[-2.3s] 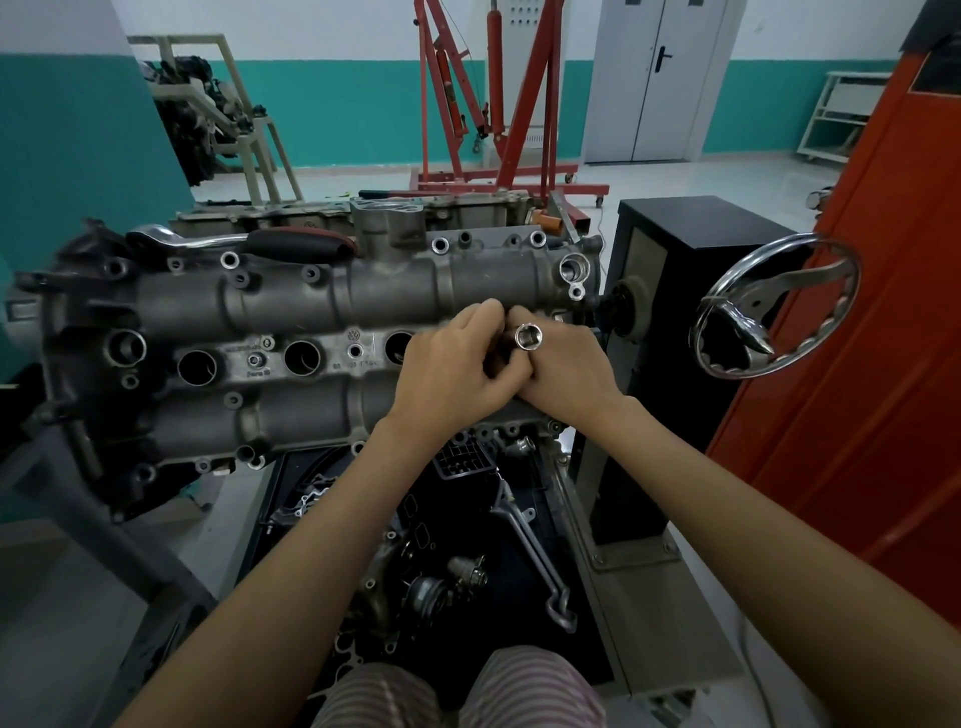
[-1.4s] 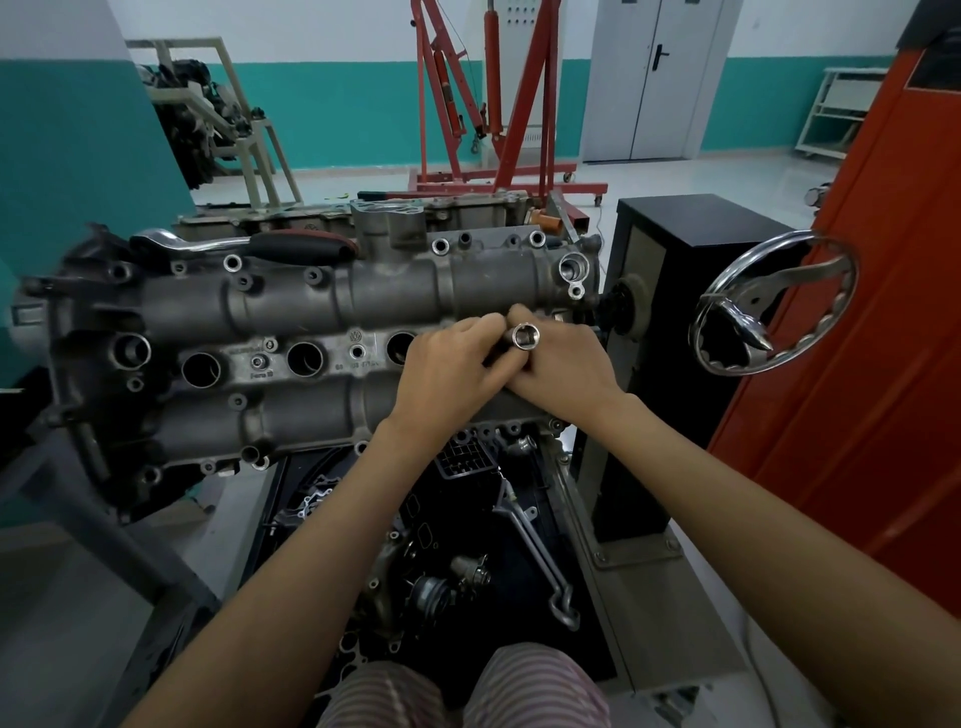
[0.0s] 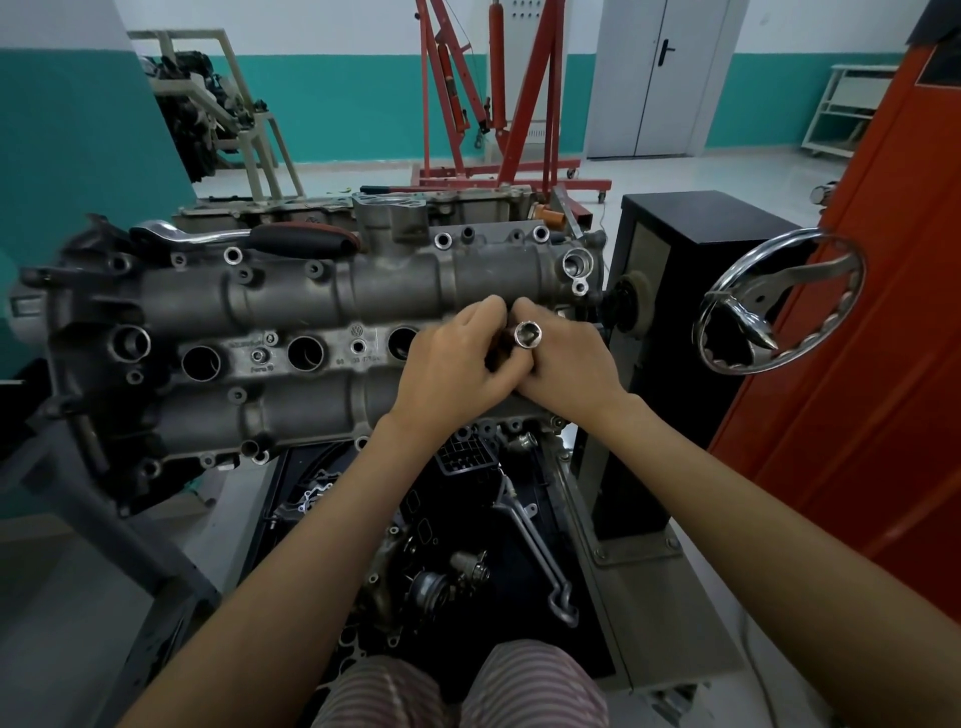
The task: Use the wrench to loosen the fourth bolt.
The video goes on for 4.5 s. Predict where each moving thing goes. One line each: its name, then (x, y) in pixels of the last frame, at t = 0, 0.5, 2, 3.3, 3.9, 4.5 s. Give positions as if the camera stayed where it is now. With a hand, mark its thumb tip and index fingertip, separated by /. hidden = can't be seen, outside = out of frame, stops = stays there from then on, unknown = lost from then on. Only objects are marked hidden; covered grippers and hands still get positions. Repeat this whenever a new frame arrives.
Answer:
right hand: (500, 346)/(520, 338) (495, 344)/(512, 337) (495, 342)/(499, 337) (500, 342)/(520, 336) (497, 345)/(512, 341) (499, 339)/(507, 339)

